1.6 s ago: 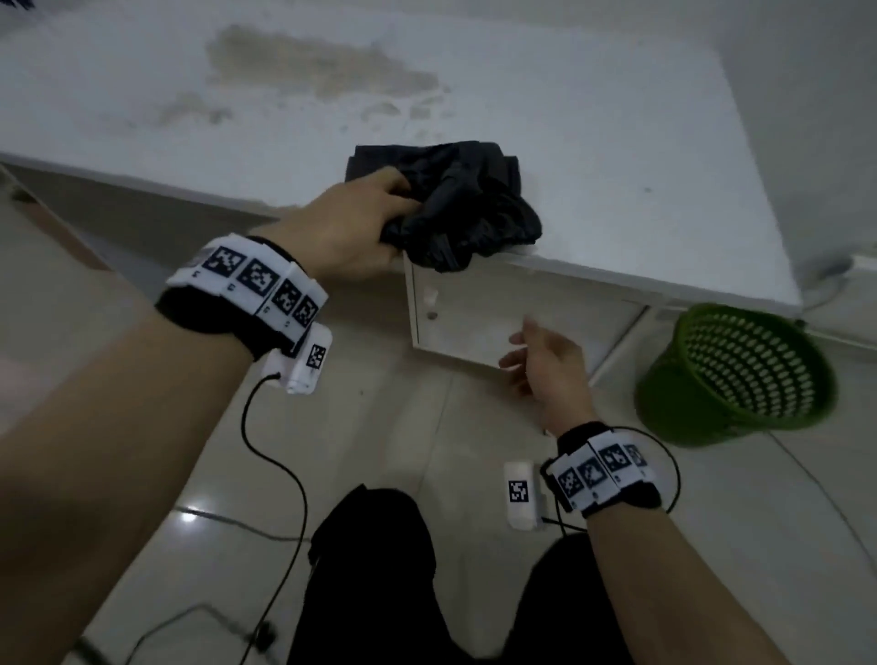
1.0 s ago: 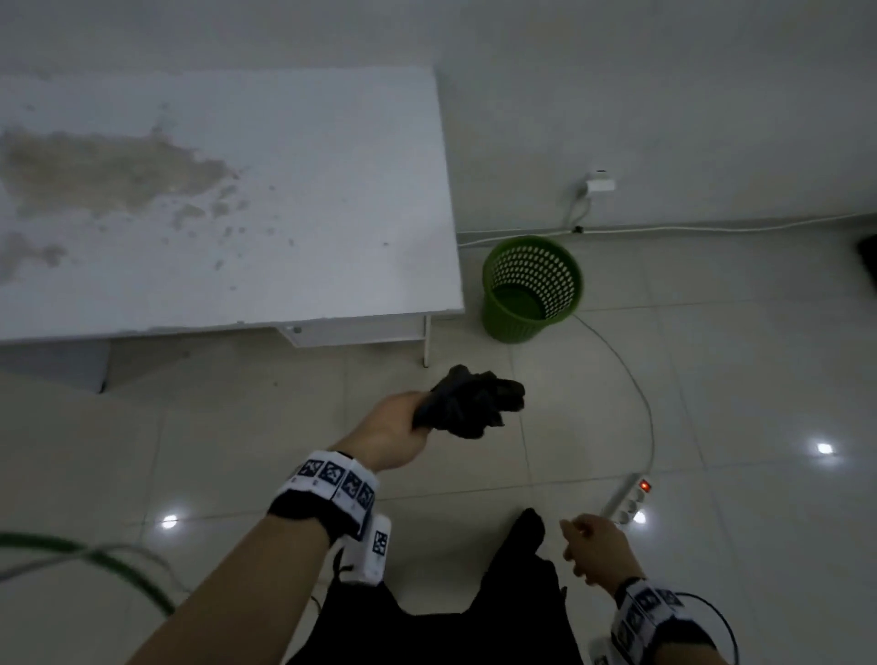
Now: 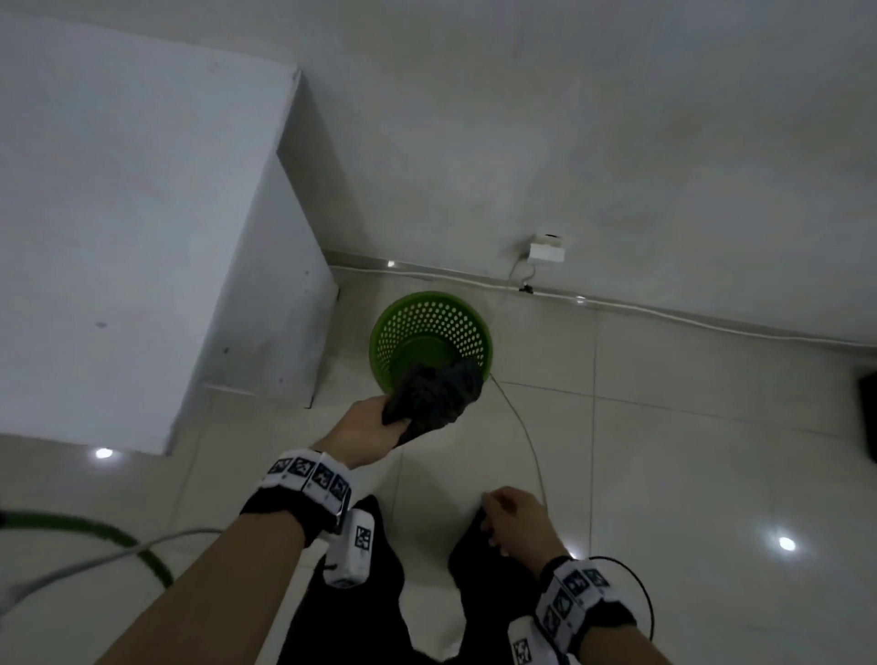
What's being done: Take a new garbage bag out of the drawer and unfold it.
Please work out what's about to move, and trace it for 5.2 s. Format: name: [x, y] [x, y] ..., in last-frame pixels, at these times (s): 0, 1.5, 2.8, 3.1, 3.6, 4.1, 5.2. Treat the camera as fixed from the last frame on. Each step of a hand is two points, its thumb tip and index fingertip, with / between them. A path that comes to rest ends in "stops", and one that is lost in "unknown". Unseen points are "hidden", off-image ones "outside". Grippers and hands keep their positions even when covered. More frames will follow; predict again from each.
black garbage bag: [434, 395] [449, 307] [456, 324] [451, 336] [379, 321] [436, 306] [374, 299]
left hand: [411, 415]/[408, 411] [432, 316]/[414, 295] [461, 371]/[437, 309] [404, 327]/[402, 334] [306, 281]/[299, 268] [424, 339]/[398, 284] [349, 299]/[347, 289]
right hand: [481, 496]/[485, 520] [459, 291]/[465, 278] [459, 280]/[459, 279] [477, 272]/[481, 276] [463, 301]/[458, 277] [432, 284]/[432, 271] [418, 366]/[416, 350]

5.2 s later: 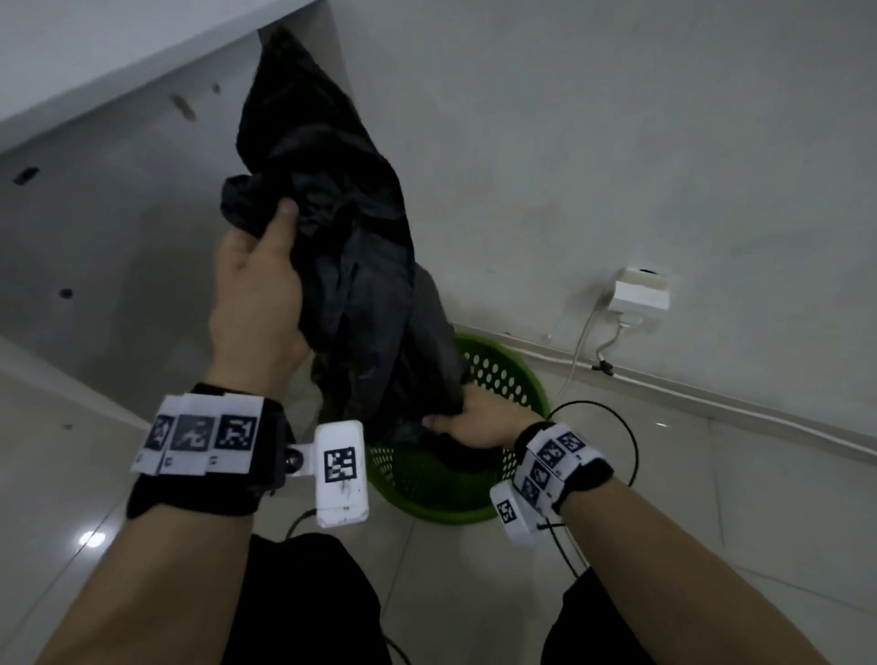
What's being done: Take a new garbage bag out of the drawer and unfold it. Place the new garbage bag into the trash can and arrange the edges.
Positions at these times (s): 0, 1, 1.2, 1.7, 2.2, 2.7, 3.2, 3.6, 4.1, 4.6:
black garbage bag: [354, 261] [469, 351] [464, 354] [427, 378] [417, 493] [427, 416] [444, 387] [452, 395] [451, 400] [433, 440]
left hand: [285, 200]/[295, 201] [293, 298]/[320, 291] [302, 296]/[345, 280] [307, 276]/[323, 283] [314, 361]/[325, 369] [317, 349]/[340, 356] [340, 317]/[336, 343] [366, 336]/[362, 327] [382, 405]/[393, 369] [333, 544]/[317, 521]
right hand: [421, 418]/[426, 397] [618, 338]/[631, 344] [651, 295]/[686, 261] [488, 410]/[513, 410] [483, 544]/[516, 583] [536, 385]/[583, 336] [530, 366]/[548, 326] [521, 355]/[526, 342] [530, 399]/[538, 382] [511, 548]/[518, 551]

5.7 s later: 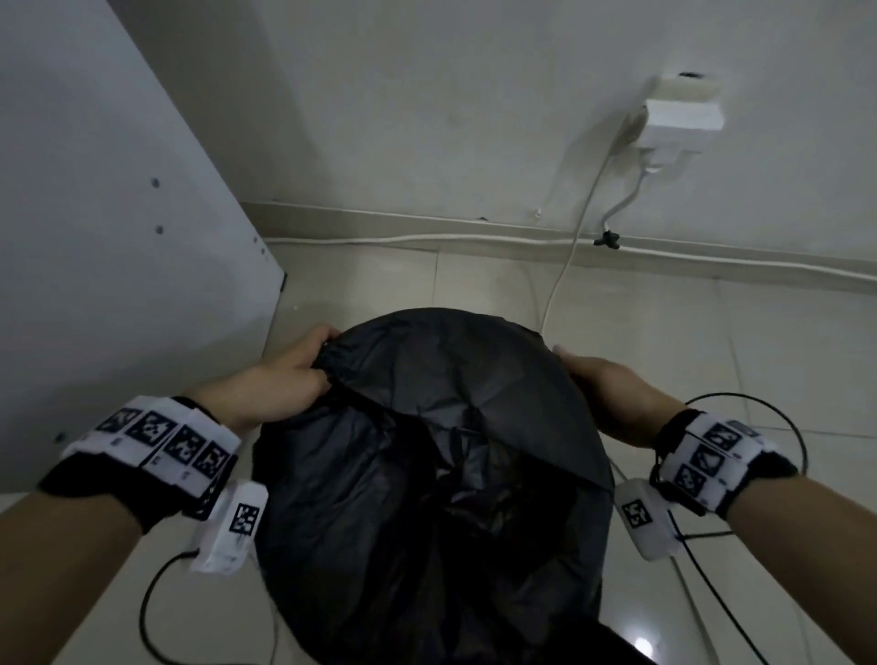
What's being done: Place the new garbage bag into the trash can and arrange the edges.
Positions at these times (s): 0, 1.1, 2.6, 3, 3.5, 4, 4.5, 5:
black garbage bag: [438, 480] [431, 486] [479, 525] [484, 520] [434, 479] [373, 388] [370, 319] [410, 307]
green perforated trash can: [438, 491] [427, 499] [476, 535] [483, 525] [441, 478] [379, 393] [380, 321] [434, 289]
left hand: [338, 380]/[351, 351] [301, 413]/[325, 369] [364, 430]/[373, 402] [370, 420]/[376, 395] [334, 394]/[349, 362] [257, 356]/[260, 330] [254, 328]/[261, 334] [373, 379]/[382, 377]
right hand: [551, 354]/[525, 379] [558, 342]/[507, 378] [412, 457]/[440, 416] [424, 511]/[432, 463] [411, 417]/[414, 424] [490, 333]/[477, 334] [467, 384]/[476, 376] [449, 426]/[457, 424]

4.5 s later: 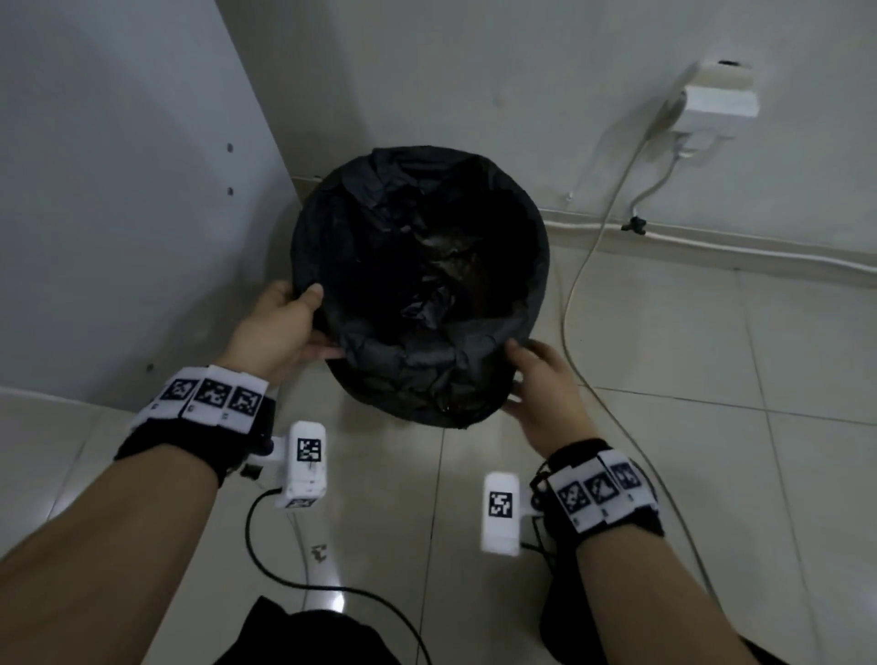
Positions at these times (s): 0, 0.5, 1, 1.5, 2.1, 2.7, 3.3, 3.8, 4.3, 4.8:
black garbage bag: [421, 281] [465, 266] [483, 270] [485, 272] [488, 268] [493, 268] [494, 266] [500, 268] stops
green perforated trash can: [421, 291] [472, 262] stops
left hand: [319, 283]/[320, 291] [427, 332]/[431, 335] [440, 376]/[452, 370] [477, 373]/[493, 385] [486, 366]/[491, 360] [501, 374]/[493, 365] [515, 370]/[512, 369] [525, 370]/[531, 374] [521, 366]/[513, 361] [521, 374]/[532, 377]
right hand: [509, 345]/[514, 341] [497, 376]/[503, 374] [491, 376]/[471, 364] [489, 383]/[476, 373] [499, 386]/[488, 385] [490, 410]/[502, 389] [526, 381]/[530, 393] [531, 375]/[525, 383] [517, 387]/[525, 370] [525, 376]/[526, 378]

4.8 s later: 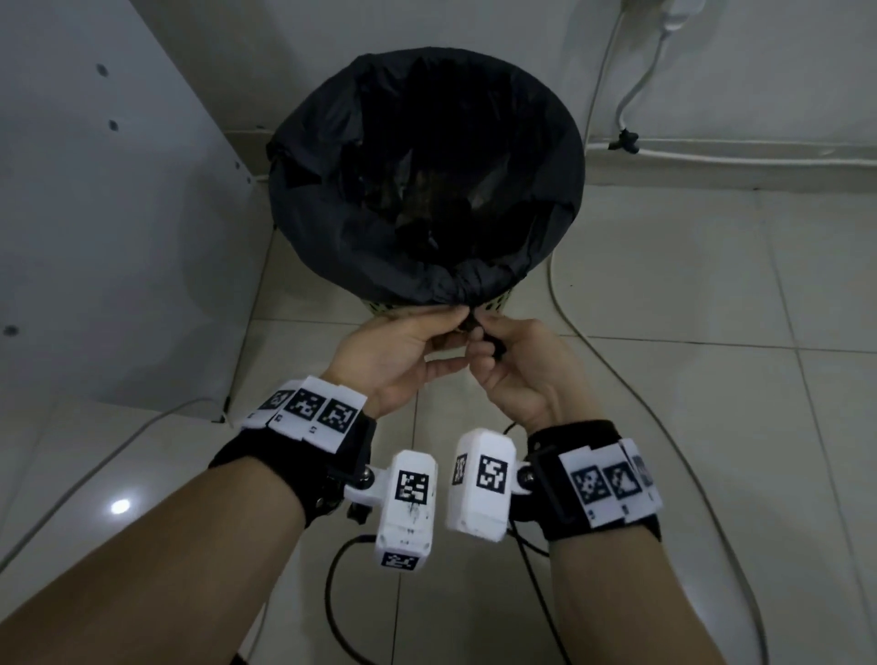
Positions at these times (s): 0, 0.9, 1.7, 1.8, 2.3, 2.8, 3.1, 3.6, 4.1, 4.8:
left hand: [466, 312]/[481, 316] [469, 318]/[470, 312] [466, 308]/[470, 301] [467, 313]/[475, 305] [451, 306]/[455, 301] [465, 319]/[471, 315] [438, 273]/[468, 311] [445, 284]/[460, 291] [442, 270]/[456, 283] [424, 281]/[436, 296]
right hand: [475, 316]/[473, 317] [485, 308]/[499, 324] [467, 319]/[471, 302] [477, 311]/[479, 306] [478, 320]/[472, 309] [484, 309]/[477, 313] [489, 309]/[491, 308] [480, 277]/[483, 278] [483, 264]/[470, 270] [502, 248]/[490, 287]

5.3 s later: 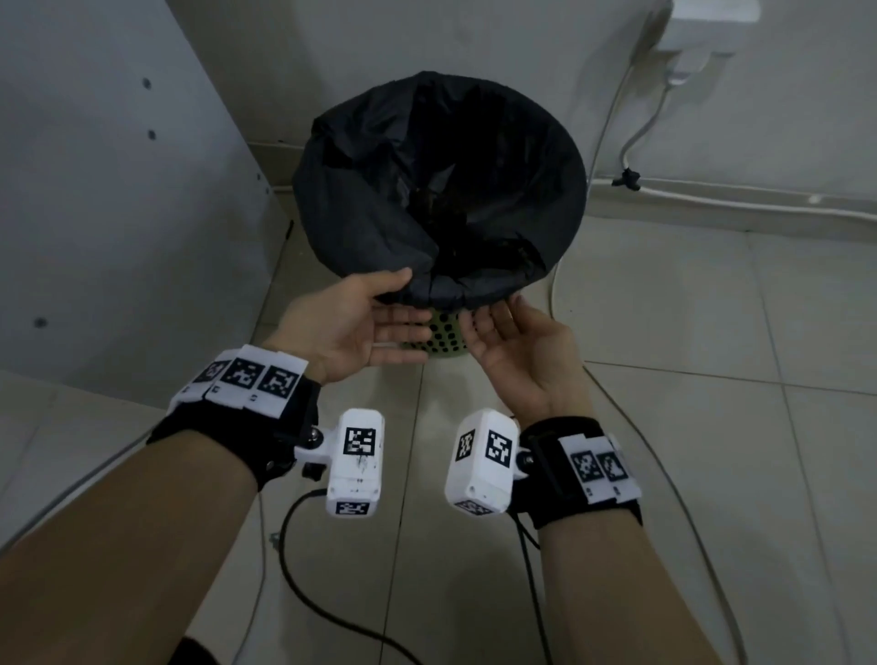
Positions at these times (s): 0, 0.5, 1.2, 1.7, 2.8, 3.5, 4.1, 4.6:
left hand: [416, 275]/[426, 293] [363, 236]/[356, 246] [372, 233]/[371, 236] [377, 238]/[371, 239] [374, 242]/[369, 246] [345, 248]/[341, 244] [349, 243]/[338, 227] [349, 234]/[334, 224]
right hand: [508, 292]/[497, 283] [482, 302]/[472, 279] [493, 263]/[468, 267] [486, 260]/[460, 266] [452, 280]/[436, 279] [520, 267]/[497, 269] [503, 272]/[493, 266] [496, 265]/[487, 260]

